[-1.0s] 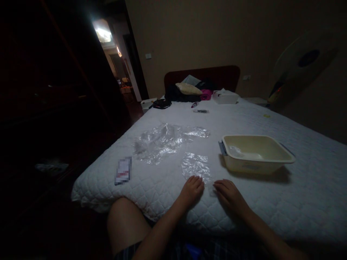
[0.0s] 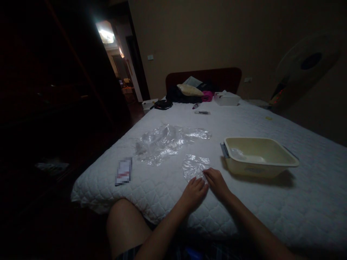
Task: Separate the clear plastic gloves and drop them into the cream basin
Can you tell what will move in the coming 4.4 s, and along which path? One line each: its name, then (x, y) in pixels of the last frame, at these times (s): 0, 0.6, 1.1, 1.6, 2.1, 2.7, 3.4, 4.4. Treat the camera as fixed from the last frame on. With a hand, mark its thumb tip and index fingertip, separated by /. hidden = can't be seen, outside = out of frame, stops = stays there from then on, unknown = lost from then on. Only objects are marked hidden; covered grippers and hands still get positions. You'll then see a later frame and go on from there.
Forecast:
clear plastic glove: (196, 169) (196, 169) (195, 169) (196, 169) (196, 171) (197, 170) (198, 176) (197, 178)
left hand: (205, 191)/(208, 186) (202, 190)/(205, 187) (201, 190)/(203, 187) (200, 190)/(203, 181) (181, 179)/(184, 175) (182, 161)/(181, 162) (185, 165)/(183, 163) (185, 165)/(183, 168)
right hand: (205, 175)/(202, 174) (203, 175)/(202, 173) (202, 173)/(203, 172) (207, 182)/(205, 183) (213, 178)/(211, 176) (209, 165)/(208, 169) (209, 170)/(208, 167) (208, 169)/(208, 169)

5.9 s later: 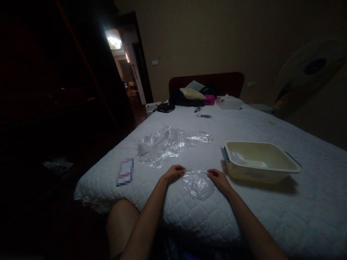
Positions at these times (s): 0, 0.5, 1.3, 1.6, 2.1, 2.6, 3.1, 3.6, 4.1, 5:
left hand: (186, 171)/(185, 170) (185, 170)/(184, 169) (182, 175)/(180, 173) (182, 176)/(181, 173) (183, 177)/(182, 175) (182, 176)/(182, 174) (186, 179)/(185, 179) (186, 179)/(185, 178) (185, 175)/(180, 170) (183, 180)/(181, 172)
right hand: (207, 174)/(208, 172) (206, 174)/(208, 172) (208, 178)/(212, 180) (207, 181)/(210, 179) (207, 181)/(208, 180) (210, 180)/(207, 175) (209, 179)/(207, 174) (204, 182)/(202, 182) (207, 183)/(211, 182) (205, 177)/(208, 178)

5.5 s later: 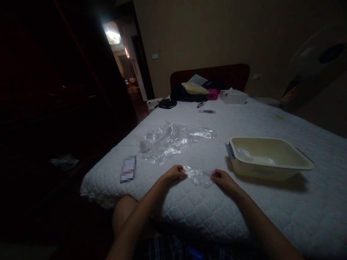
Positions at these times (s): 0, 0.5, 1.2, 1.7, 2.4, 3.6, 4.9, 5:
clear plastic glove: (198, 176) (199, 176) (198, 175) (199, 175) (198, 177) (197, 183) (198, 177) (198, 177)
left hand: (189, 177)/(185, 173) (186, 164)/(185, 171) (190, 172)/(182, 170) (189, 172)/(187, 171) (189, 178)/(188, 175) (182, 185)/(188, 181) (189, 202)/(190, 184) (189, 202)/(190, 184)
right hand: (210, 178)/(213, 178) (211, 176)/(211, 174) (208, 175)/(211, 173) (209, 175)/(211, 173) (209, 177)/(210, 177) (194, 201)/(194, 182) (204, 179)/(204, 167) (200, 186)/(198, 175)

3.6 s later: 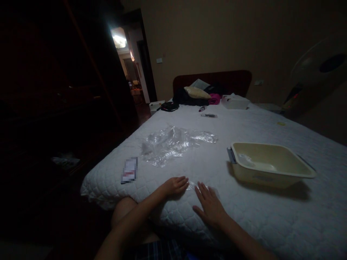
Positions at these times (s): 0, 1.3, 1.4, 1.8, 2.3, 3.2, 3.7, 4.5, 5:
clear plastic glove: (197, 187) (198, 181) (199, 181) (197, 191) (198, 191) (199, 177) (198, 177) (197, 177) (200, 179)
left hand: (183, 188)/(189, 185) (189, 206)/(191, 188) (189, 206)/(190, 188) (186, 200)/(191, 195) (195, 190)/(198, 187) (196, 177)/(194, 185) (193, 178)/(192, 180) (193, 182)/(197, 177) (197, 175)/(196, 174)
right hand: (194, 205)/(194, 186) (205, 183)/(206, 171) (200, 190)/(199, 179) (206, 188)/(199, 187) (206, 189)/(200, 183) (201, 180)/(203, 179) (204, 181)/(200, 176) (200, 186)/(198, 174) (203, 174)/(203, 173)

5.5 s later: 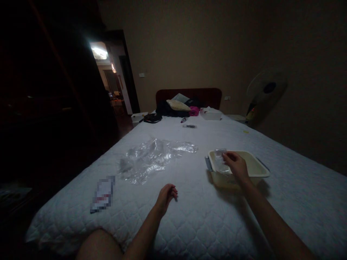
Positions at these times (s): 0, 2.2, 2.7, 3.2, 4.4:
clear plastic glove: (220, 160) hidden (216, 166) hidden hidden
left hand: (172, 185)/(174, 187) (175, 187)/(177, 191) (175, 186)/(177, 191) (175, 186)/(177, 191) (144, 188)/(144, 180)

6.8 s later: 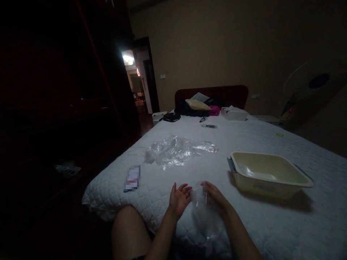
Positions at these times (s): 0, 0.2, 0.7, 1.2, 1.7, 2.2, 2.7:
clear plastic glove: (204, 211) (207, 212) (203, 209) (207, 205) (202, 193) (200, 183) (200, 181)
left hand: (177, 182)/(186, 185) (179, 182)/(186, 186) (183, 182)/(190, 185) (189, 189)/(189, 184) (182, 181)/(182, 178) (185, 185)/(184, 178) (185, 186)/(185, 179)
right hand: (203, 183)/(202, 186) (205, 185)/(201, 184) (198, 182)/(198, 176) (209, 171)/(209, 177) (206, 181)/(202, 178) (197, 179)/(195, 176) (191, 180)/(186, 175)

